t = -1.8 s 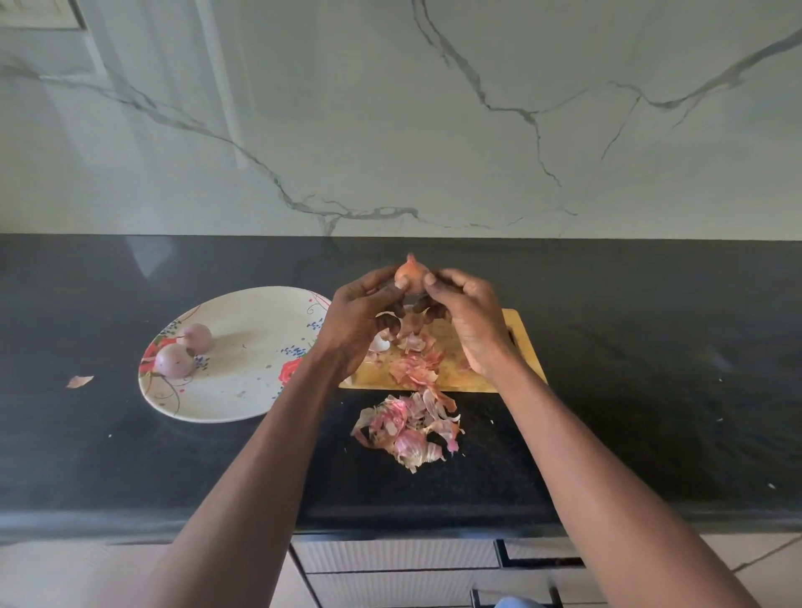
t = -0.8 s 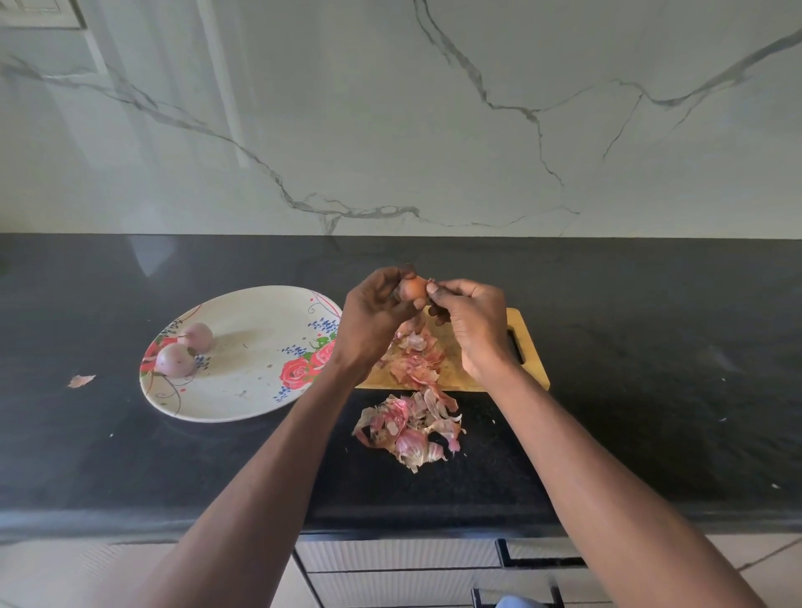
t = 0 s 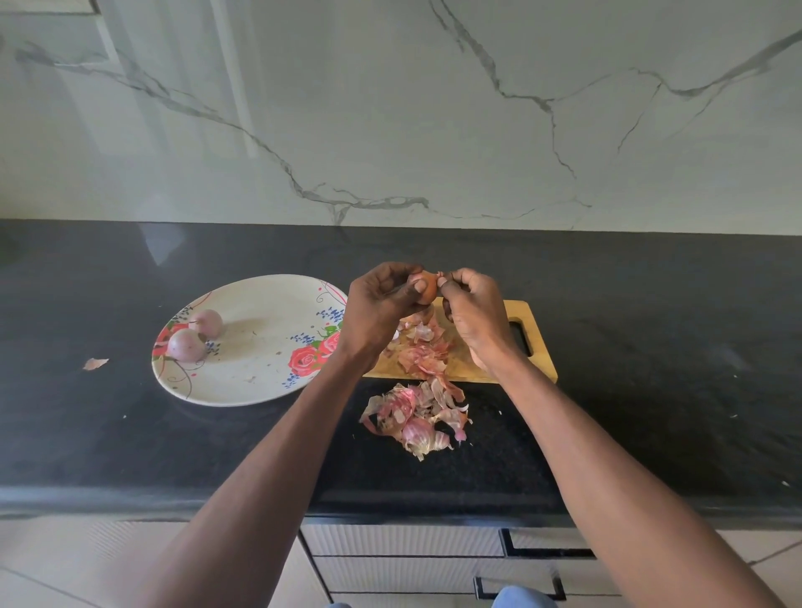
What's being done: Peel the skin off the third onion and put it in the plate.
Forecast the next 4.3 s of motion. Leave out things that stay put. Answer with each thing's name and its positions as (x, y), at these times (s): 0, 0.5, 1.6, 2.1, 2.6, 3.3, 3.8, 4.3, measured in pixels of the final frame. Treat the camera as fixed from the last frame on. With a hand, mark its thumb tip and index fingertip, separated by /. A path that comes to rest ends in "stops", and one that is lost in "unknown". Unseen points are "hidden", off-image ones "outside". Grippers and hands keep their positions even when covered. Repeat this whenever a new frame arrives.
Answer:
small red onion: (425, 286) (421, 284) (419, 292) (419, 289) (409, 279) (406, 275) (412, 280) (396, 271)
left hand: (420, 285)/(416, 276) (419, 283)/(410, 274) (415, 288)/(413, 284) (406, 285)/(411, 282) (394, 279)/(405, 275) (391, 277)/(402, 271) (400, 279)/(410, 280) (379, 270)/(391, 266)
right hand: (440, 277)/(434, 291) (438, 277)/(432, 288) (435, 280)/(430, 285) (434, 276)/(429, 279) (436, 284)/(431, 285) (425, 292)/(428, 267) (431, 291)/(429, 290) (415, 310)/(419, 320)

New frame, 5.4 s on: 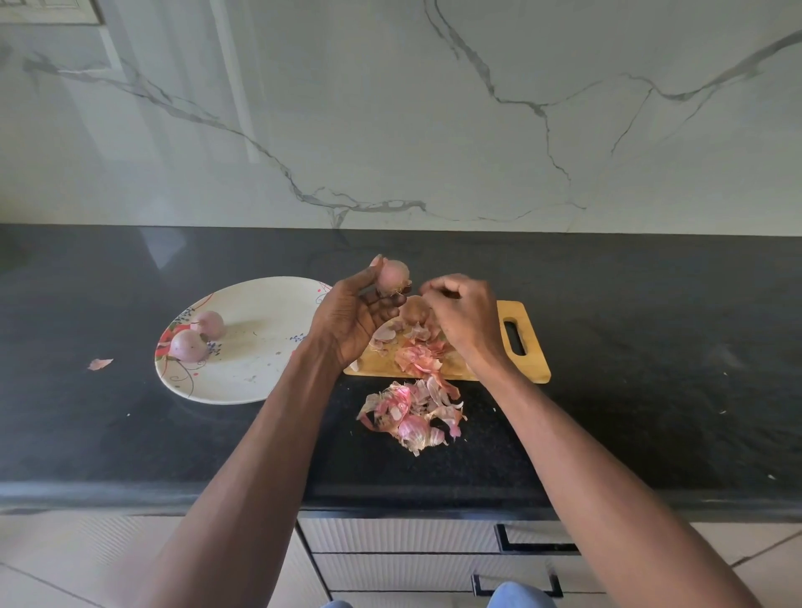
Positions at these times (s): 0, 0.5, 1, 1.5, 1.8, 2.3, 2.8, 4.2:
small red onion: (392, 277) (408, 287) (411, 284) (414, 286) (410, 284) (412, 281) (408, 277) (403, 283)
left hand: (385, 264)/(396, 273) (404, 276)/(410, 280) (406, 284)/(412, 273) (402, 285)/(411, 273) (409, 288)/(412, 273) (401, 284)/(412, 271) (395, 281)/(406, 271) (401, 278)/(401, 274)
right hand: (423, 291)/(419, 292) (426, 283)/(424, 278) (424, 282)/(424, 277) (436, 278)/(433, 277) (438, 276)/(432, 276) (445, 276)/(436, 279) (438, 269)/(435, 281) (426, 287)/(425, 280)

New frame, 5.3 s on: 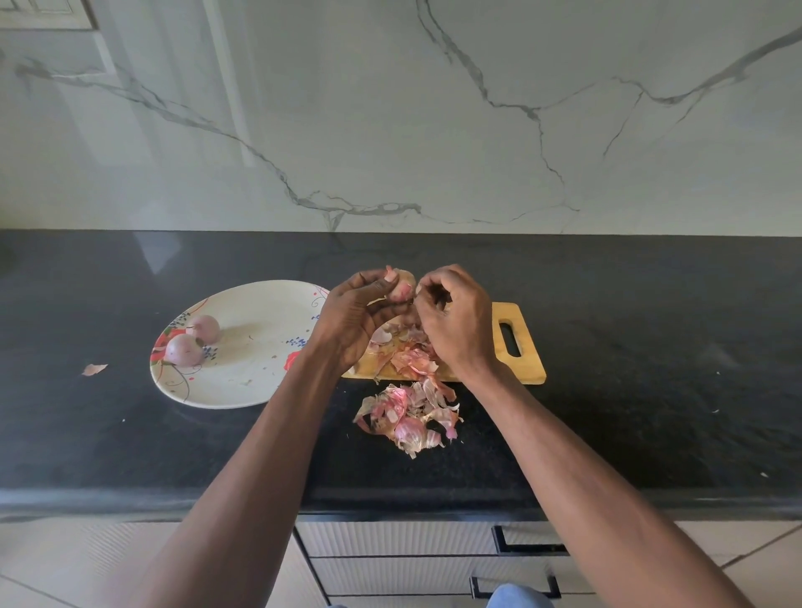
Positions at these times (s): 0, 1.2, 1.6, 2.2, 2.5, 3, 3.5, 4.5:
right hand: (416, 291)/(420, 289) (418, 290)/(419, 279) (429, 286)/(427, 290) (439, 282)/(441, 275) (439, 281)/(431, 274) (423, 286)/(418, 283) (428, 291)/(421, 289) (420, 294)/(423, 293)

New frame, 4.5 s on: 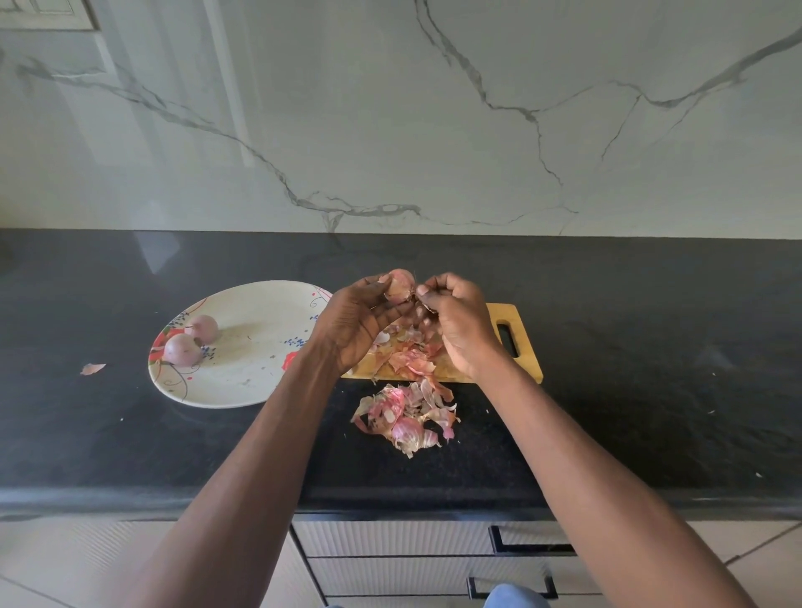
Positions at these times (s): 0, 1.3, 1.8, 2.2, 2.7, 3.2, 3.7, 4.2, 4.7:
small red onion: (399, 286) (402, 283) (402, 283) (408, 287) (405, 303) (368, 326) (399, 339) (395, 336) (401, 339)
left hand: (388, 287)/(398, 280) (400, 286)/(402, 274) (402, 290)/(403, 275) (400, 291)/(405, 280) (394, 308)/(402, 298) (364, 329)/(369, 318) (405, 348)/(399, 329) (390, 339)/(388, 330) (398, 343)/(392, 331)
right hand: (418, 294)/(421, 294) (423, 286)/(423, 279) (424, 285)/(421, 277) (431, 283)/(427, 280) (429, 310)/(432, 298) (441, 350)/(439, 332) (423, 341)/(422, 335) (433, 339)/(433, 328) (429, 335)/(422, 340)

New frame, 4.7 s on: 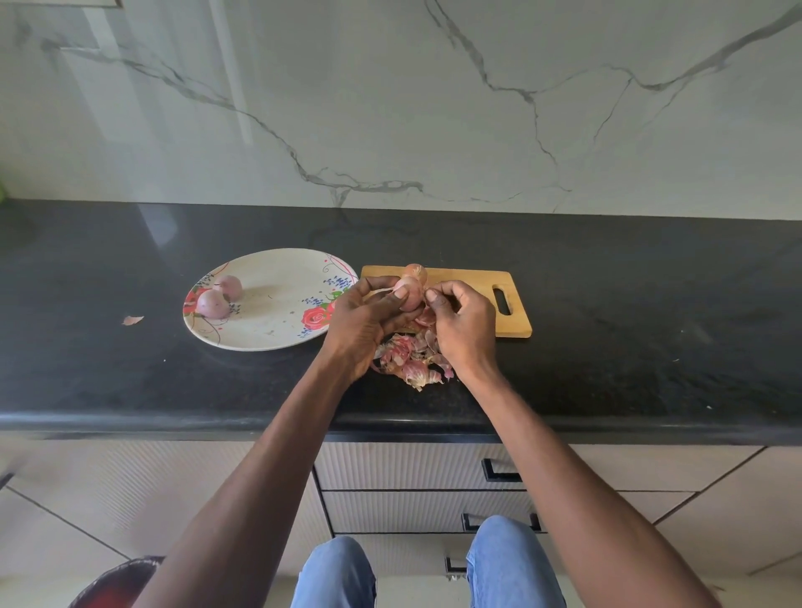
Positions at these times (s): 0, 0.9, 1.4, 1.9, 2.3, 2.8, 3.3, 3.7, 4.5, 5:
left hand: (407, 295)/(400, 287) (408, 295)/(410, 282) (414, 305)/(407, 280) (406, 303)/(400, 279) (406, 303)/(405, 281) (390, 290)/(403, 282) (394, 289)/(398, 282) (392, 292)/(399, 281) (384, 282)/(393, 287) (391, 280)/(394, 284)
right hand: (433, 291)/(427, 295) (427, 293)/(425, 281) (428, 293)/(426, 286) (420, 288)/(422, 286) (420, 292)/(424, 293) (414, 284)/(419, 279) (406, 306)/(414, 271) (407, 310)/(414, 274) (406, 302)/(408, 273) (400, 306)/(406, 278)

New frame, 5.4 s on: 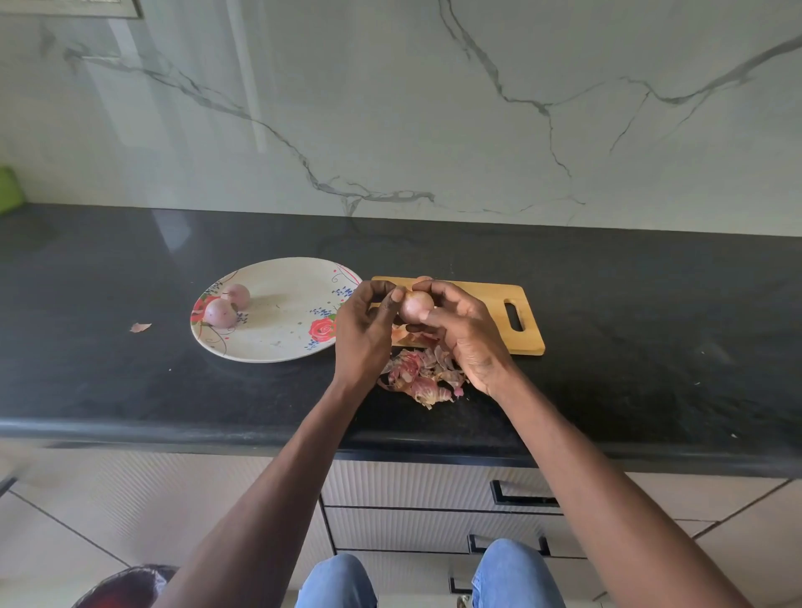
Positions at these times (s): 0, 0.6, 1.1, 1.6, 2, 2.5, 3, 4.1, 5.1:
small red onion: (417, 306) (421, 304) (425, 303) (427, 305) (430, 303) (437, 301) (434, 304) (429, 304) (426, 291)
left hand: (398, 291)/(401, 298) (395, 290)/(404, 297) (399, 289)/(404, 291) (400, 293)/(407, 299) (385, 293)/(389, 296) (417, 307)/(417, 295) (413, 311)/(419, 302) (411, 300)/(413, 292) (387, 294)/(391, 297)
right hand: (416, 314)/(411, 293) (430, 300)/(418, 293) (419, 304)/(420, 284) (436, 297)/(422, 294) (445, 298)/(424, 290) (442, 289)/(430, 289) (438, 290)/(428, 291) (436, 295)/(424, 295) (434, 291)/(426, 282)

